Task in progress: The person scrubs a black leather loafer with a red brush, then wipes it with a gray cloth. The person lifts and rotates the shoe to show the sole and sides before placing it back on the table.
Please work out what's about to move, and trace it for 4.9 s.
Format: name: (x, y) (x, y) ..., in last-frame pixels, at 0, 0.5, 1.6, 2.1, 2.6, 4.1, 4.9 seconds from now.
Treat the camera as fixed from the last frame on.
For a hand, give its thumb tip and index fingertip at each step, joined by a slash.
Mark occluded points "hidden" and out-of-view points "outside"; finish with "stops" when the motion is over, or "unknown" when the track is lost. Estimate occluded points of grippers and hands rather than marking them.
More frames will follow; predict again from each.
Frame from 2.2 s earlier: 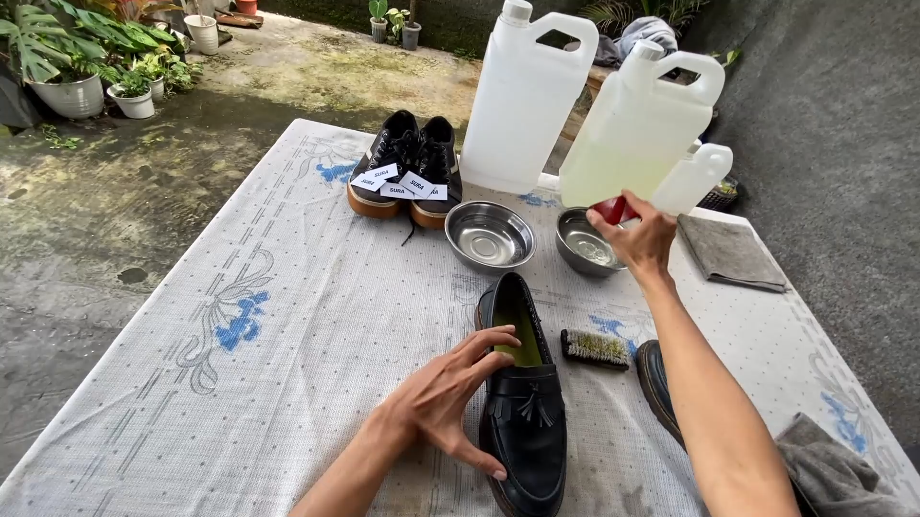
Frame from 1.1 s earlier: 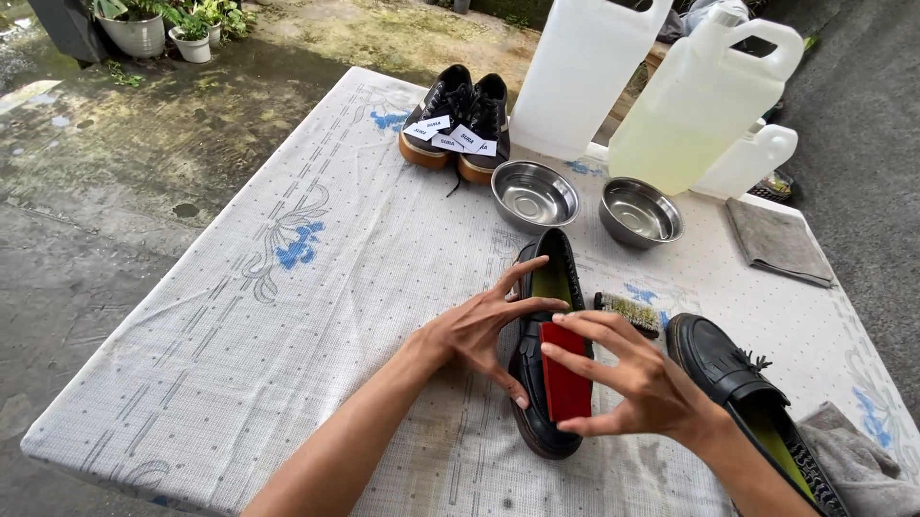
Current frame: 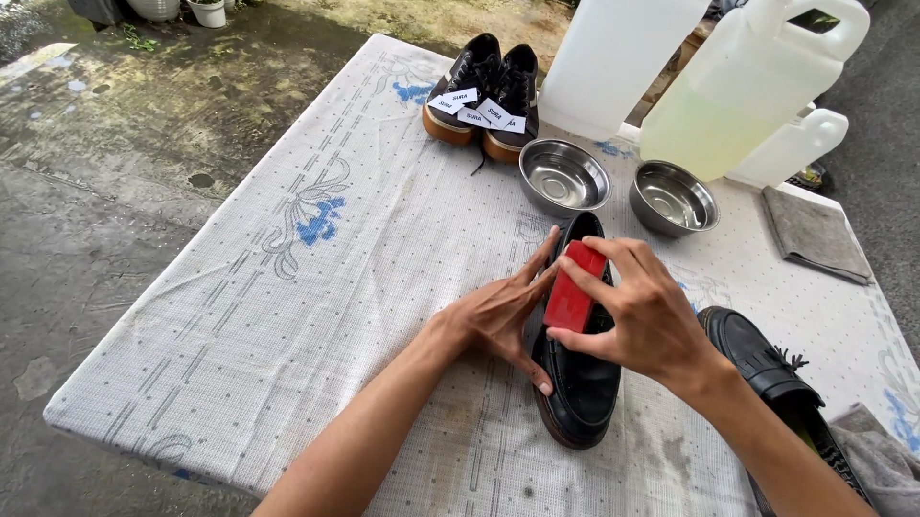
red scrub brush: (574, 287) (572, 366) (611, 357) (613, 315) (612, 344) (616, 318) (622, 364)
left hand: (537, 403)/(571, 247) (542, 392)/(588, 282) (550, 346)/(595, 233) (535, 360)/(591, 233) stops
right hand: (557, 332)/(564, 263) (565, 419)/(546, 338) (587, 408)/(611, 323) (590, 367)/(601, 288) (591, 402)/(597, 317) (588, 368)/(609, 283) (611, 416)/(608, 332)

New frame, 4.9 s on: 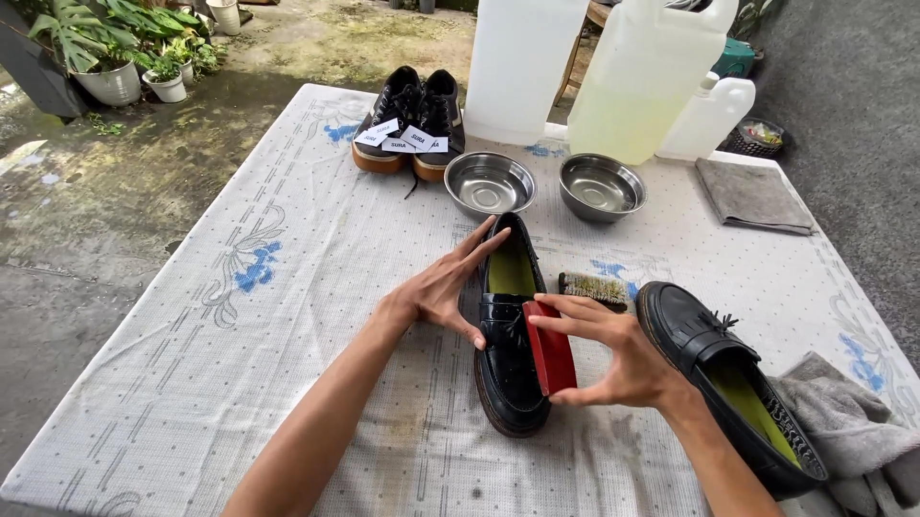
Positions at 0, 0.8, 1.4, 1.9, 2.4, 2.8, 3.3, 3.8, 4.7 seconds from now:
red scrub brush: (549, 349) (563, 330) (557, 362) (556, 362) (613, 352) (614, 362) (627, 361) (601, 367) (597, 372)
left hand: (478, 359)/(508, 228) (480, 362)/(508, 228) (478, 367)/(519, 228) (489, 373)/(541, 247) (541, 379)/(551, 304) (550, 347)/(550, 307) (505, 351)/(545, 302) (499, 335)/(532, 315) (515, 413)/(556, 362)
right hand: (547, 401)/(531, 321) (561, 377)/(547, 300) (551, 414)/(535, 330) (535, 416)/(536, 331) (592, 413)/(618, 321) (591, 419)/(618, 330) (612, 418)/(634, 330) (590, 424)/(606, 335) (585, 430)/(601, 337)

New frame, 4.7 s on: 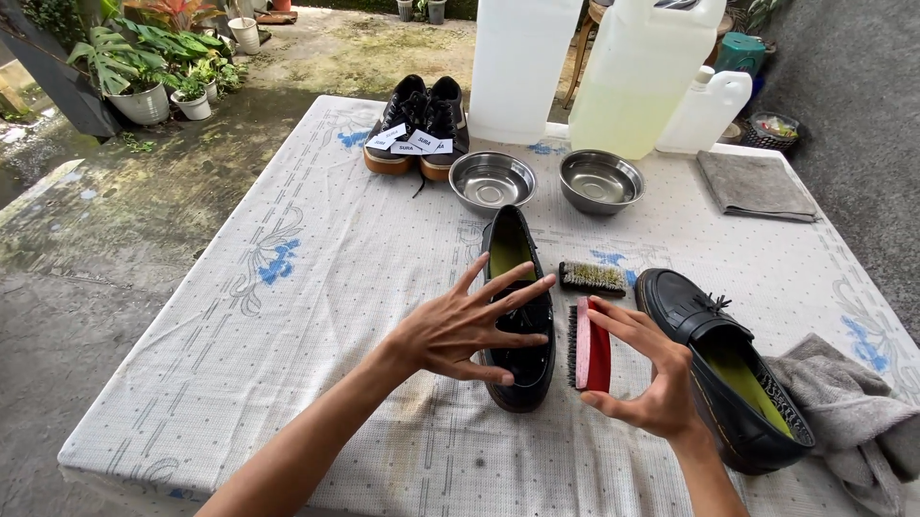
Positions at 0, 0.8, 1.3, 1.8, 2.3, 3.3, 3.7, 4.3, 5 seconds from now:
red scrub brush: (589, 345) (591, 347) (544, 351) (532, 317) (511, 323) (530, 324) (526, 353) (508, 307) (493, 329)
left hand: (514, 384)/(553, 340) (514, 334)/(551, 306) (510, 306)/(544, 293) (511, 300)/(534, 293) (511, 293)/(533, 290) (512, 292)/(530, 289) (512, 275)/(530, 283) (483, 281)/(498, 271) (477, 283)/(493, 260)
right hand: (578, 398)/(593, 313) (582, 402)/(595, 314) (515, 380)/(560, 318) (494, 324)/(557, 292) (473, 338)/(534, 295) (494, 340)/(542, 298) (500, 391)/(527, 322) (496, 358)/(490, 290) (502, 373)/(460, 312)

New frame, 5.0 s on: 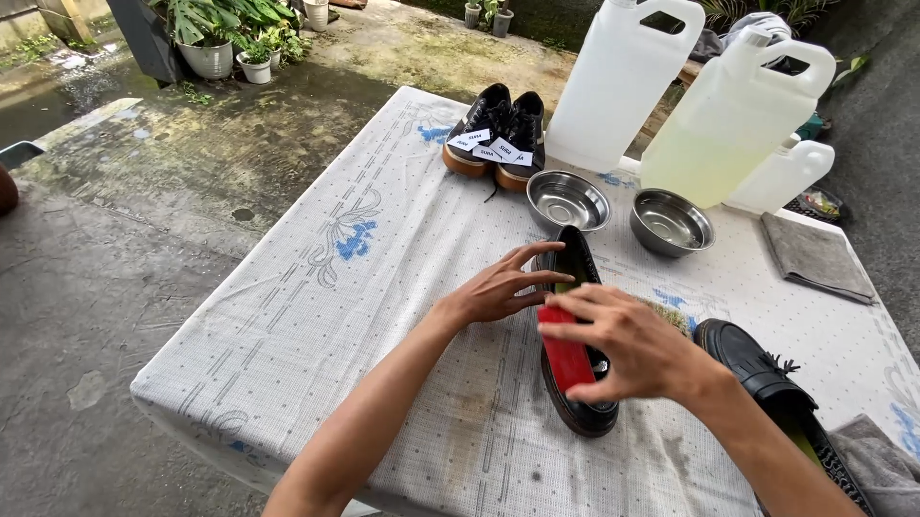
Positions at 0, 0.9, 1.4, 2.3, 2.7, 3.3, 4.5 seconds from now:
red scrub brush: (566, 349) (581, 341) (559, 354) (586, 333) (613, 349) (619, 340) (615, 347)
black leather tassel loafer: (576, 332) (577, 333) (574, 332) (581, 332) (580, 333) (563, 339) (555, 336)
left hand: (550, 300)/(571, 281) (562, 297)/(570, 244) (563, 296)/(573, 244) (571, 281)/(570, 249) (556, 281)/(569, 252) (556, 283)/(579, 253) (573, 281)/(587, 242)
right hand: (567, 394)/(536, 326) (574, 388)/(555, 314) (563, 400)/(542, 334) (589, 381)/(567, 309) (611, 400)/(593, 311) (603, 388)/(624, 306) (595, 385)/(616, 313)

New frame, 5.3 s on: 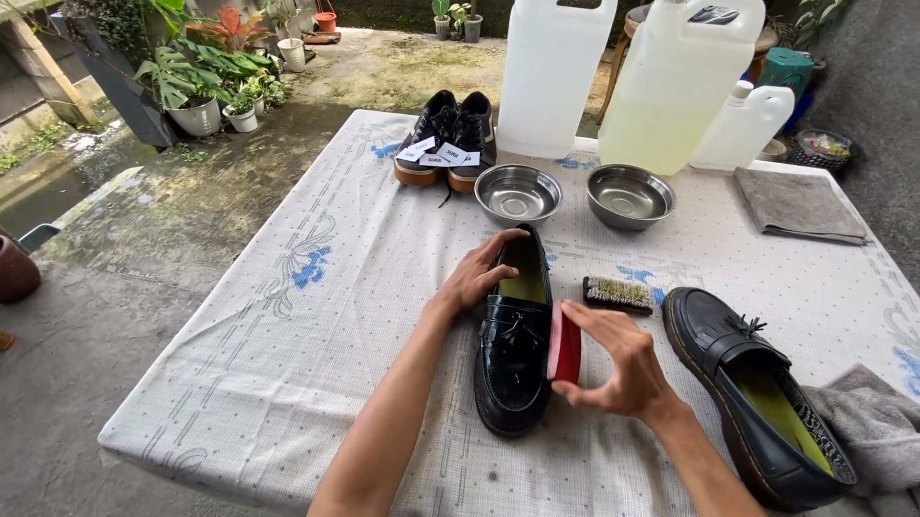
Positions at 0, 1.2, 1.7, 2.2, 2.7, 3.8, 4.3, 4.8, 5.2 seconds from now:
red scrub brush: (563, 345) (553, 357) (553, 334) (554, 335) (541, 350) (560, 348) (546, 332) (531, 340) (527, 351)
right hand: (550, 389)/(559, 310) (539, 403)/(546, 322) (534, 379)/(547, 301) (536, 380)/(551, 303) (528, 400)/(543, 315) (553, 395)/(552, 306) (533, 382)/(544, 291) (525, 393)/(527, 290) (527, 401)/(512, 304)

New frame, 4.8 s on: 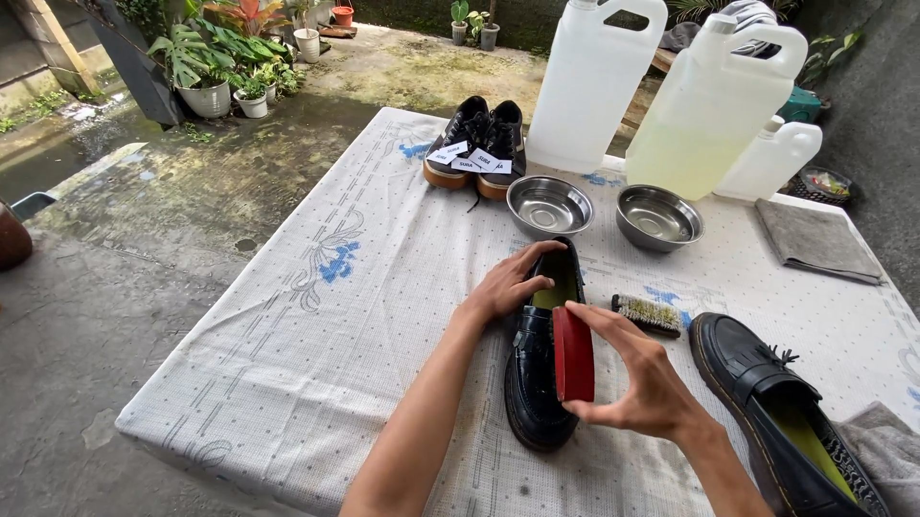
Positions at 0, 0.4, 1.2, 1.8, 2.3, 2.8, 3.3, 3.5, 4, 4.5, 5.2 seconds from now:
red scrub brush: (574, 355) (567, 365) (546, 349) (531, 339) (561, 347) (557, 352) (555, 344) (564, 357) (543, 362) (521, 324) (563, 359)
right hand: (563, 408)/(572, 305) (563, 416)/(556, 318) (533, 396)/(532, 318) (516, 382)/(514, 314) (542, 396)/(548, 316) (543, 399)/(544, 319) (534, 387)/(542, 311) (546, 405)/(554, 322) (527, 408)/(529, 332) (510, 367)/(516, 300) (546, 411)/(551, 326)

